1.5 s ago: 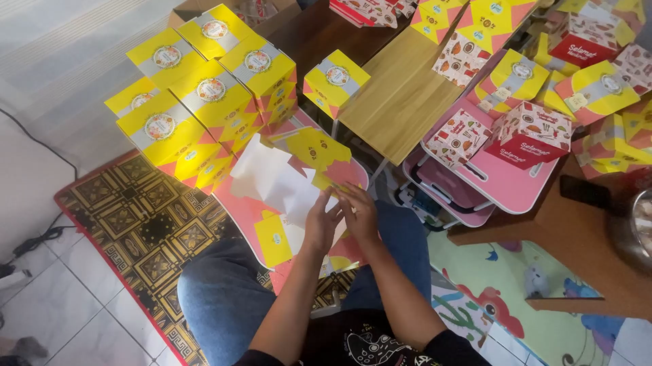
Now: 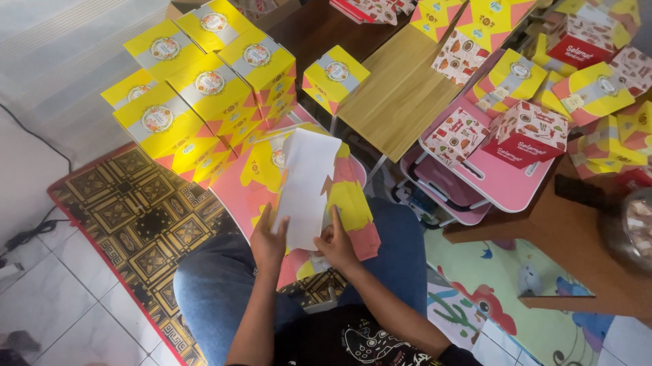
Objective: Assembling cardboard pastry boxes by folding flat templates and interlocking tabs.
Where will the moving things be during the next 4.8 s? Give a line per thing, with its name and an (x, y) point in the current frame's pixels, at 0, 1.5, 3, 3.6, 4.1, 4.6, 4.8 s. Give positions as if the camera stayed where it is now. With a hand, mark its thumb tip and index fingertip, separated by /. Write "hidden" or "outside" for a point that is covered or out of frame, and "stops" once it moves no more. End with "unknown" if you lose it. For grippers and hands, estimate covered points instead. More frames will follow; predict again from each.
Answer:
yellow and pink pastry box: (309, 189) (317, 203) (321, 183) stops
left hand: (287, 218)/(269, 205) (269, 202)/(271, 193) (300, 221)/(307, 219) (295, 228)/(305, 222) (298, 230)/(307, 223) (302, 234)/(310, 212) (306, 231)/(308, 206)
right hand: (317, 240)/(337, 208) (345, 204)/(344, 198) (325, 212)/(324, 212) (318, 220)/(318, 221) stops

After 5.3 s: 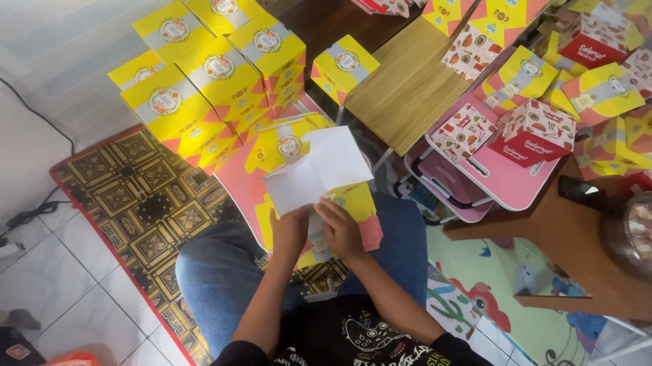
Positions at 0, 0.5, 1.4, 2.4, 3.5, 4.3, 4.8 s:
yellow and pink pastry box: (317, 173) (319, 170) (328, 188) (330, 198) (328, 202) (322, 193) (297, 194)
left hand: (310, 217)/(312, 207) (270, 188)/(277, 181) (277, 187)/(287, 191) (298, 203)/(302, 202) (304, 199)/(311, 202) (280, 196)/(285, 188) (264, 207)/(265, 202)
right hand: (326, 218)/(315, 205) (318, 197)/(308, 187) (309, 196)/(307, 185) (319, 197)/(318, 199) (309, 201)/(305, 201) (315, 226)/(304, 222) (332, 213)/(328, 208)

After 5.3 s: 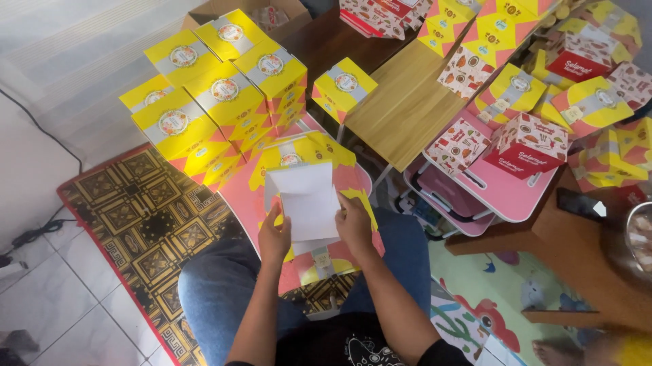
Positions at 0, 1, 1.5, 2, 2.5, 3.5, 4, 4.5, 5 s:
yellow and pink pastry box: (307, 206) (317, 206) (319, 214) stops
left hand: (287, 218)/(276, 205) (281, 206)/(278, 195) (293, 219)/(288, 207) (291, 224)/(283, 211) (288, 227)/(279, 210) (299, 224)/(295, 214) (295, 229)/(277, 200) (296, 234)/(291, 210) (304, 239)/(295, 209)
right hand: (340, 212)/(338, 193) (351, 189)/(352, 184) (345, 206)/(349, 199) (340, 212)/(344, 202) (344, 214)/(344, 199) (340, 222)/(344, 210) (343, 215)/(346, 191) (342, 221)/(343, 196) (338, 230)/(339, 203)

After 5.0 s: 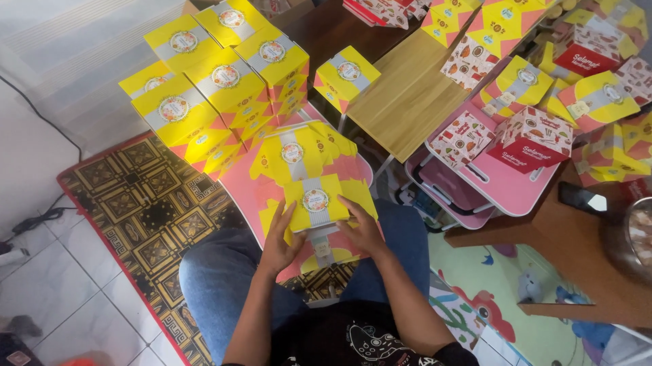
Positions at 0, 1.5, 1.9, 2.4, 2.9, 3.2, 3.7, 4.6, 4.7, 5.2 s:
yellow and pink pastry box: (316, 204) (316, 205) (317, 206) (301, 207) (296, 211) (306, 217) (347, 179) (378, 107) (375, 102) (366, 88)
closed yellow and pink pastry box: (346, 78) (346, 78) (346, 78) (346, 78) (346, 78) (346, 78) (346, 78) (346, 78) (339, 70) (329, 56)
left hand: (304, 231)/(294, 200) (302, 224)/(305, 209) (300, 225)/(289, 203) (264, 217)/(273, 200) (255, 225)/(273, 211) (268, 218)/(278, 202) (304, 201)/(306, 188) (328, 219)/(310, 198) stops
right hand: (338, 222)/(339, 195) (344, 217)/(339, 201) (343, 217)/(347, 199) (324, 215)/(341, 183) (312, 227)/(336, 186) (326, 219)/(345, 188) (366, 189)/(382, 183) (403, 102)/(406, 109) (400, 98)/(404, 105) (389, 84)/(396, 91)

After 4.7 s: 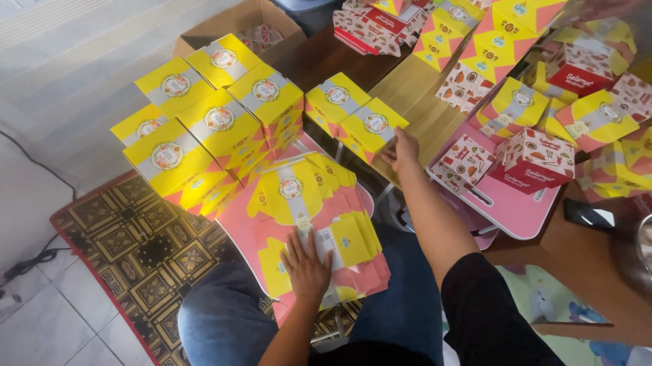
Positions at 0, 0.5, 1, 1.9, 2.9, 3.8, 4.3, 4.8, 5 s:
yellow and pink pastry box: (373, 129) (363, 116) (358, 111) (337, 97) stops
closed yellow and pink pastry box: (335, 103) (325, 89) (320, 85) (305, 68) (305, 68) hidden hidden hidden hidden
left hand: (331, 252)/(311, 230) (332, 251)/(312, 229) (331, 249)/(312, 228) (330, 246)/(311, 227) (331, 250)/(311, 231) (331, 253)/(313, 227) (286, 278)/(266, 264) (276, 275)/(270, 267) (280, 271)/(281, 263)
right hand: (398, 124)/(402, 130) (386, 111)/(393, 117) (377, 110)/(386, 113) (311, 214)/(301, 200) (290, 196)/(270, 187) (330, 252)/(325, 238) (352, 267)/(364, 241) (354, 270)/(357, 246) (342, 277)/(347, 251)

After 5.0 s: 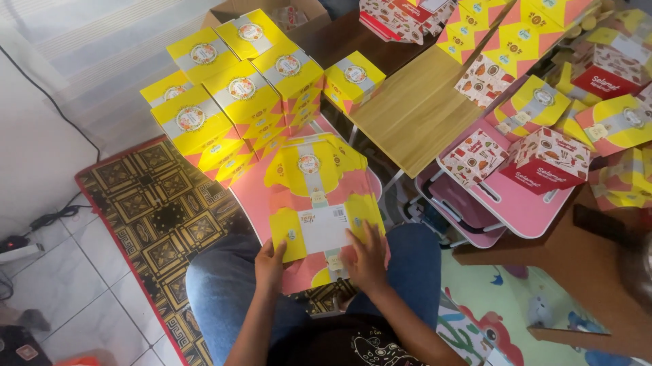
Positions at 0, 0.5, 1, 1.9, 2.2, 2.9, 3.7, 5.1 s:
flat yellow and pink box template: (321, 209) (322, 208) (317, 210) (303, 212) (305, 213) (306, 212) (305, 207) (305, 213)
left hand: (282, 244)/(284, 238) (299, 240)/(309, 233) (309, 239)/(309, 225) (332, 226)/(321, 201) (332, 228)/(323, 202) (323, 215)/(321, 203) (329, 215)/(312, 196) (330, 218)/(310, 199)
right hand: (341, 254)/(348, 231) (331, 262)/(319, 251) (378, 207)/(385, 206) (324, 199)/(320, 181) (336, 223)/(330, 205) (336, 250)/(330, 237) (334, 219)/(345, 220) (326, 208)/(317, 164)

